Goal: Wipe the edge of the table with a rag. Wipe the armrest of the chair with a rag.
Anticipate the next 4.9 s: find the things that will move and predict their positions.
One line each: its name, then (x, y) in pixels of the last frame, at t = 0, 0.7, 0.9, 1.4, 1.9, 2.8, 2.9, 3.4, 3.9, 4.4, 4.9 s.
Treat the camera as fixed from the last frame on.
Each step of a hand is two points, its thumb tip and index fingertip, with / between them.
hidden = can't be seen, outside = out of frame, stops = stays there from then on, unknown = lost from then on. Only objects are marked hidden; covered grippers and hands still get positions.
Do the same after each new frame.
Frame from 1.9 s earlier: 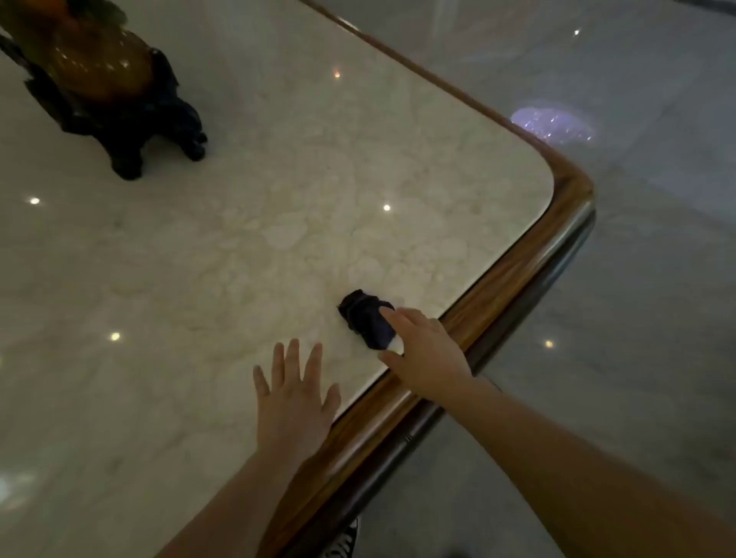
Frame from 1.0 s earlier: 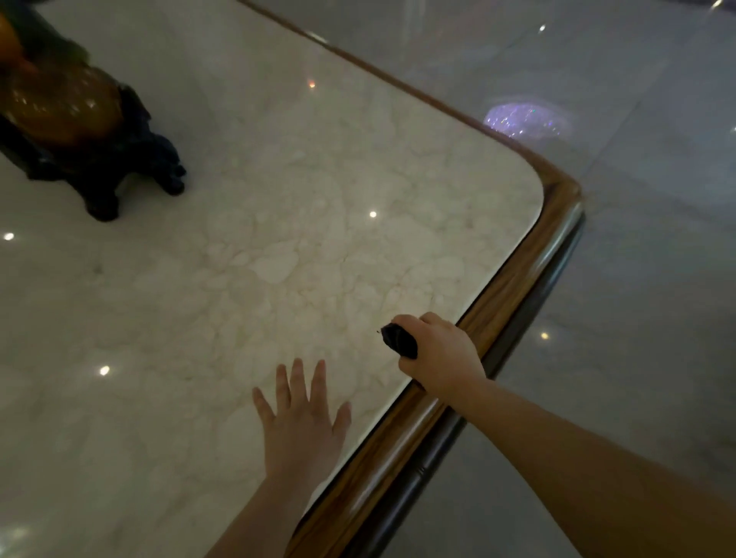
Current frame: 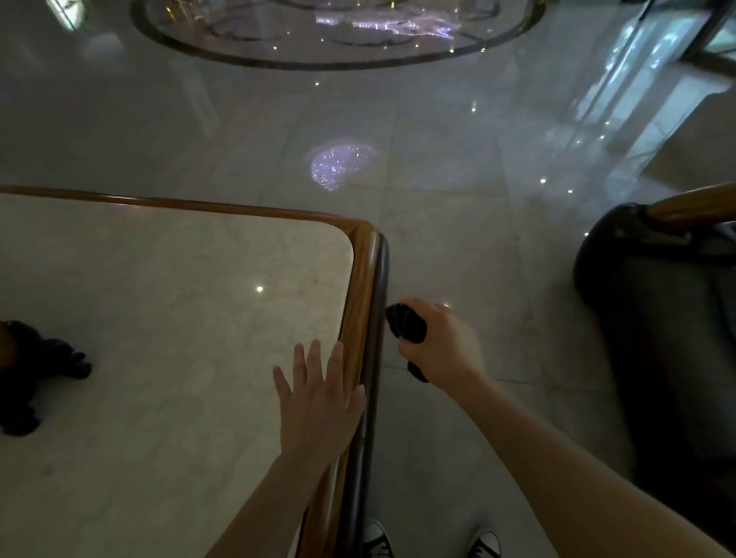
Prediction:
dark rag: (408, 327) (651, 387) outside outside outside outside outside outside outside outside outside
left hand: (360, 383)/(335, 343) (564, 410)/(532, 355) (662, 437)/(618, 372) outside outside outside outside outside outside outside outside
right hand: (403, 341)/(398, 305) (632, 400)/(640, 357) (731, 435)/outside outside outside outside outside outside outside outside outside

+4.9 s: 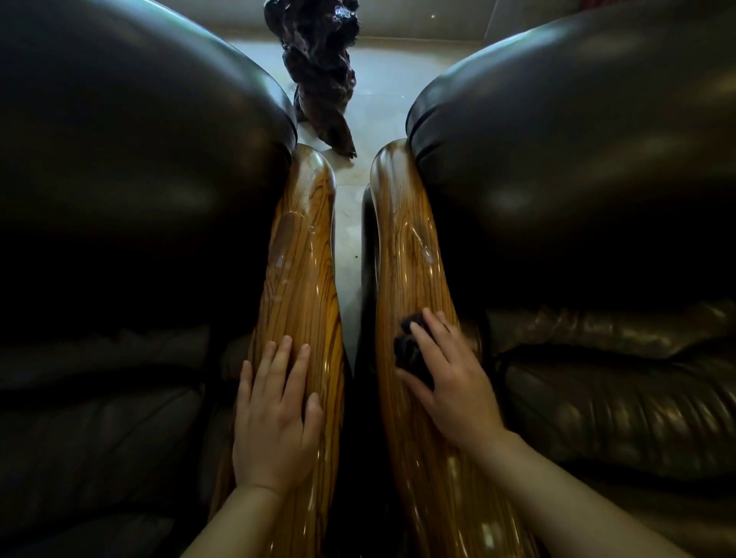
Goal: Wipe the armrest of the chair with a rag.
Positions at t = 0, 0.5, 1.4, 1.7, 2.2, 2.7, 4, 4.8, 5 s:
dark rag: (413, 349) (431, 345) (409, 325) (416, 272) (408, 237) (404, 222) (386, 314) (415, 220) (411, 323)
left hand: (314, 394)/(304, 348) (316, 394)/(304, 352) (322, 346)/(314, 309) stops
right hand: (401, 368)/(412, 322) (420, 363)/(432, 320) (398, 345)/(407, 304) (401, 279)/(421, 251) (395, 241)/(413, 218) (387, 231)/(401, 207) (386, 350)/(369, 339) (400, 231)/(405, 210) (401, 365)/(392, 326)

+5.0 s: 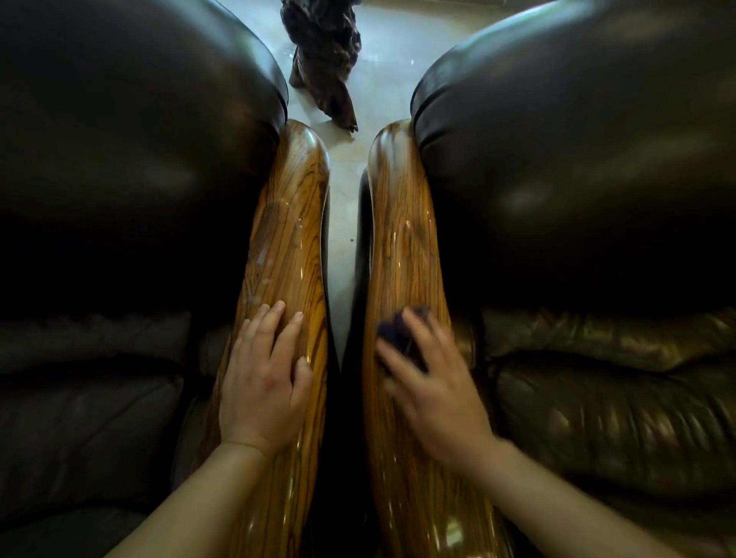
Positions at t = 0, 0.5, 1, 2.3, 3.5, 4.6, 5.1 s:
dark rag: (401, 336) (412, 377) (391, 349) (281, 280) (263, 258) (277, 191) (247, 263)
left hand: (302, 358)/(297, 315) (307, 360)/(299, 316) (269, 404)/(259, 356) (263, 404)/(252, 356) (260, 406)/(254, 356) (263, 405)/(257, 357) (260, 403)/(251, 355)
right hand: (388, 381)/(381, 338) (394, 422)/(391, 373) (378, 384)/(371, 348) (278, 295)/(281, 265) (261, 281)/(258, 262) (264, 202)/(265, 187) (238, 283)/(236, 266)

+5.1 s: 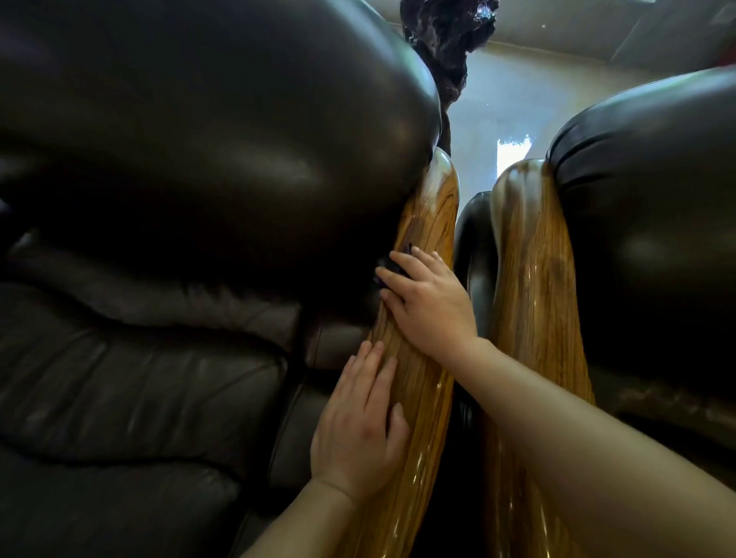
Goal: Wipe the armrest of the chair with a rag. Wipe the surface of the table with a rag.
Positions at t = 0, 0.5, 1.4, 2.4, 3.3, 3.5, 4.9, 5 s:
dark rag: (396, 269) (382, 345) (302, 540) hidden hidden hidden hidden hidden
left hand: (397, 404)/(391, 357) (361, 523)/(350, 459) outside unknown
right hand: (387, 286)/(381, 270) (378, 370)/(370, 345) outside unknown

